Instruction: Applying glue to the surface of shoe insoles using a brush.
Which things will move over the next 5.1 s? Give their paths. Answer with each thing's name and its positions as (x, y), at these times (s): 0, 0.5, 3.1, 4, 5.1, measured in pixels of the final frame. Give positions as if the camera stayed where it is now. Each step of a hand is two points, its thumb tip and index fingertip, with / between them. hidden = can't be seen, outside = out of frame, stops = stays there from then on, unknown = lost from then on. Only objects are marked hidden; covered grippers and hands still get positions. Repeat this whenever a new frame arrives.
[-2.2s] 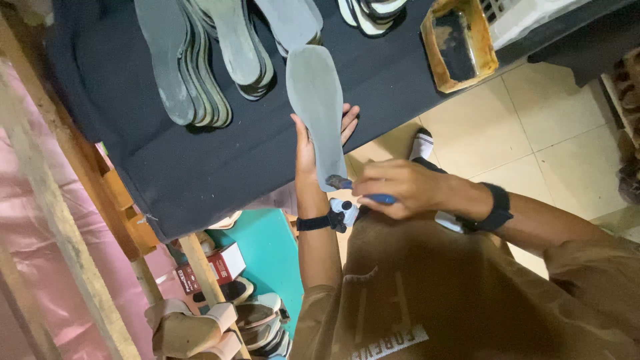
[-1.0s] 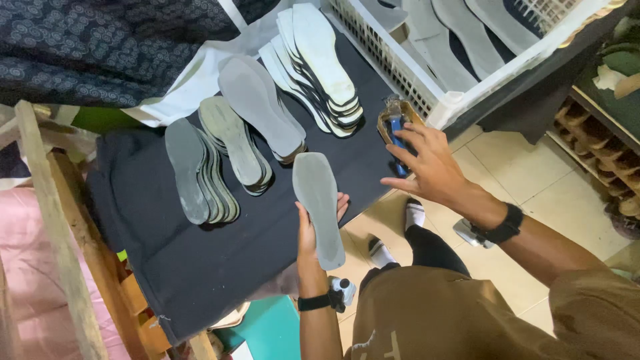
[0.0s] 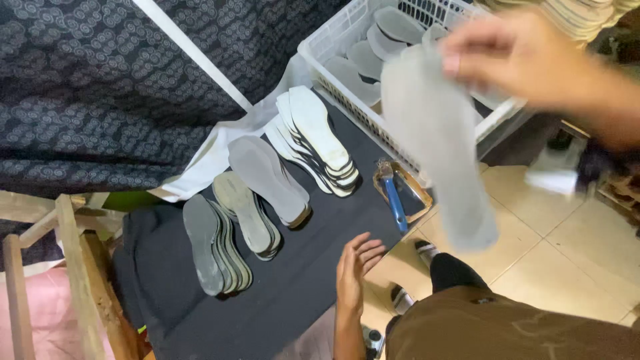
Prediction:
grey insole: (440, 145) (394, 57) hidden hidden hidden
grey insole: (269, 178) (269, 178) (269, 178) (246, 182) (330, 253)
left hand: (347, 245)/(368, 234) (328, 273)/(330, 262) (292, 304)/(296, 290) (281, 312)/(286, 298) (313, 252)/(330, 236)
right hand: (450, 68)/(441, 59) (376, 0)/(372, 5) (242, 146)/(244, 136) (266, 222)/(270, 193) (391, 251)/(385, 227)

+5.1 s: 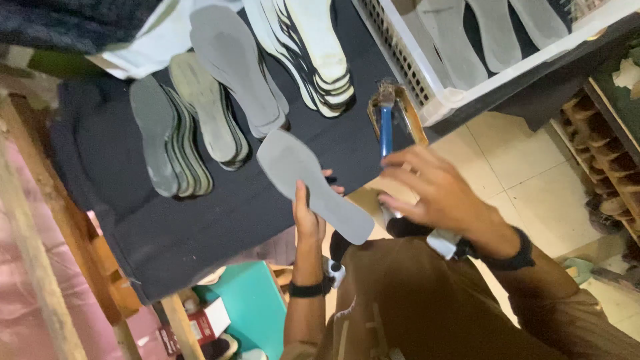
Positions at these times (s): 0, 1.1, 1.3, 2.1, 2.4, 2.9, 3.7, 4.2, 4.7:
blue-handled glue brush: (386, 125) (432, 120) (468, 130) (432, 121) (441, 130) (453, 130) (358, 163) (363, 195) (364, 196)
grey insole: (312, 186) (327, 176) (326, 175) (329, 174) (329, 175) (329, 173) (338, 175) (334, 175) (332, 180)
left hand: (294, 182)/(315, 167) (291, 189)/(331, 160) (291, 189)/(330, 159) (295, 183)/(334, 159) (294, 184)/(334, 159) (295, 182)/(334, 157) (305, 177)/(343, 168) (302, 178)/(335, 171) (302, 179)/(327, 165)
right hand: (382, 202)/(382, 175) (431, 149)/(435, 138) (462, 140)/(476, 130) (433, 134)/(440, 120) (438, 140)/(450, 129) (456, 139)/(466, 131) (365, 182)/(358, 170) (368, 209)/(359, 202) (369, 208)/(361, 200)

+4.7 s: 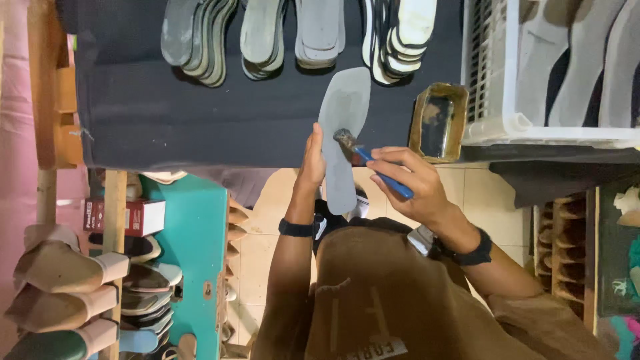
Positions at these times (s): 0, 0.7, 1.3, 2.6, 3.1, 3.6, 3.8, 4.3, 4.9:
blue-handled glue brush: (372, 163) (375, 148) (376, 145) (419, 126) (397, 154) (375, 180) (404, 126) (381, 170) (360, 195)
grey insole: (341, 140) (346, 142) (348, 137) (353, 142) (355, 142) (355, 138) (354, 141) (354, 138) (347, 125)
left hand: (313, 123)/(342, 125) (318, 124)/(349, 131) (321, 120)/(355, 124) (329, 117)/(364, 134) (328, 117)/(362, 131) (330, 117)/(361, 137) (332, 119)/(363, 142) (330, 120)/(362, 137) (320, 110)/(355, 127)
right hand: (372, 176)/(371, 162) (376, 165)/(375, 152) (373, 158)/(373, 145) (412, 134)/(417, 120) (393, 159)/(396, 149) (371, 188)/(370, 177) (393, 139)/(398, 127) (375, 178)/(377, 168) (358, 203)/(357, 194)

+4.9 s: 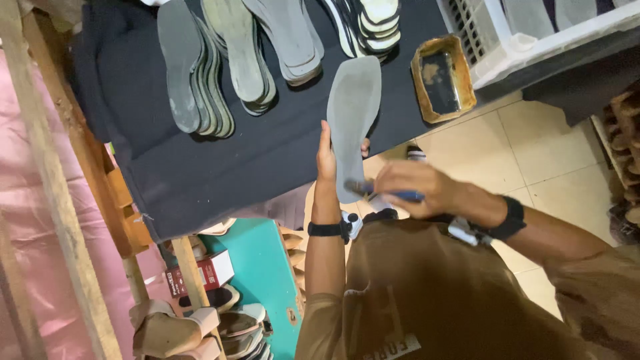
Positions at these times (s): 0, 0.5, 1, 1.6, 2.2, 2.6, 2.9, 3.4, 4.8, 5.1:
blue-handled glue brush: (383, 190) (378, 197) (373, 184) (374, 176) (381, 185) (372, 155) (381, 185) (375, 191) (360, 141) (366, 190)
grey insole: (351, 127) (352, 127) (348, 122) (343, 121) (339, 121) (336, 121) (339, 121) (342, 122) stops
left hand: (321, 122)/(359, 125) (321, 121)/(361, 126) (320, 121)/(356, 126) (313, 122)/(351, 118) (308, 126)/(348, 118) (307, 127)/(348, 118) (308, 127)/(349, 120) (311, 128)/(353, 120) stops
right hand: (384, 198)/(379, 190) (380, 206)/(372, 200) (374, 199)/(369, 190) (375, 190)/(372, 179) (381, 202)/(376, 193) (369, 172)/(369, 164) (386, 194)/(384, 187) (381, 198)/(377, 192) (369, 155)/(365, 147) (377, 198)/(375, 192)

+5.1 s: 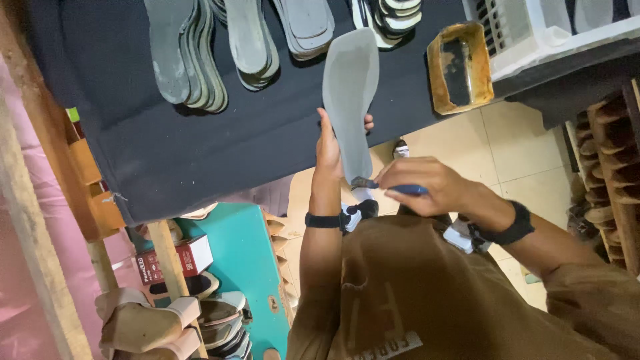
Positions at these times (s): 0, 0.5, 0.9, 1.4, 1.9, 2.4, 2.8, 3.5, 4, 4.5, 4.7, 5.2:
blue-handled glue brush: (389, 186) (397, 180) (505, 111) (466, 61) (447, 74) stops
grey insole: (350, 105) (352, 107) (350, 109) (352, 116) (380, 144) (418, 170) (429, 160) outside outside outside outside outside
left hand: (316, 111)/(358, 106) (317, 110)/(360, 107) (317, 111)/(359, 107) (320, 116)/(359, 107) (348, 127)/(391, 136) (385, 143)/(424, 161) (392, 133)/(436, 135) (366, 137)/(379, 135) (316, 145)/(326, 140) (317, 147)/(325, 141) (314, 150)/(321, 143) (325, 146)/(332, 137)
right hand: (386, 191)/(384, 186) (400, 186)/(395, 180) (497, 113)/(503, 101) (443, 103)/(457, 70) (481, 129)/(488, 97) (491, 142)/(491, 127) (484, 152)/(476, 146) outside outside outside outside outside

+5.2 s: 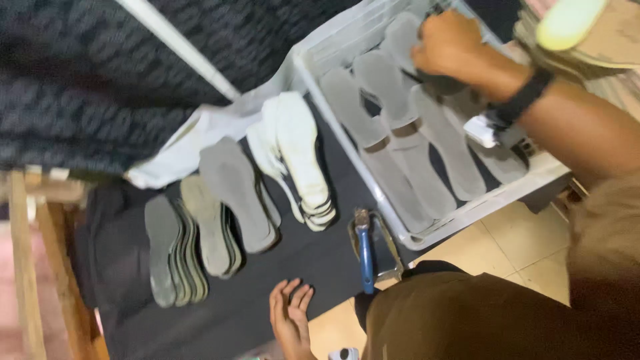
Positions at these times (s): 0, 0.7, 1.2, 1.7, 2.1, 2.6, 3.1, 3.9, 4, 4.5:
blue-handled glue brush: (365, 250) (365, 250) (365, 250) (365, 250) (365, 250) (365, 250) (365, 250) (357, 232) (360, 232) (390, 239)
grey insole: (238, 192) (238, 192) (212, 173) (206, 174) (193, 190) (192, 299) (261, 288) (291, 282) stops
left hand: (276, 296)/(284, 283) (204, 323)/(215, 313) (165, 341)/(177, 333) (170, 338)/(183, 330) (179, 335)/(191, 328) (199, 324)/(210, 282) (268, 285)/(276, 261) (286, 272)/(304, 262) (283, 274)/(307, 265) (271, 278)/(309, 262)
right hand: (418, 53)/(429, 46) (206, 191)/(215, 175) (222, 221)/(236, 198) (216, 219)/(231, 208) (205, 244)/(217, 218) (236, 347)/(233, 311) (331, 313)/(329, 297) (363, 288)/(346, 267) (367, 284)/(348, 265) (388, 264)/(383, 256)

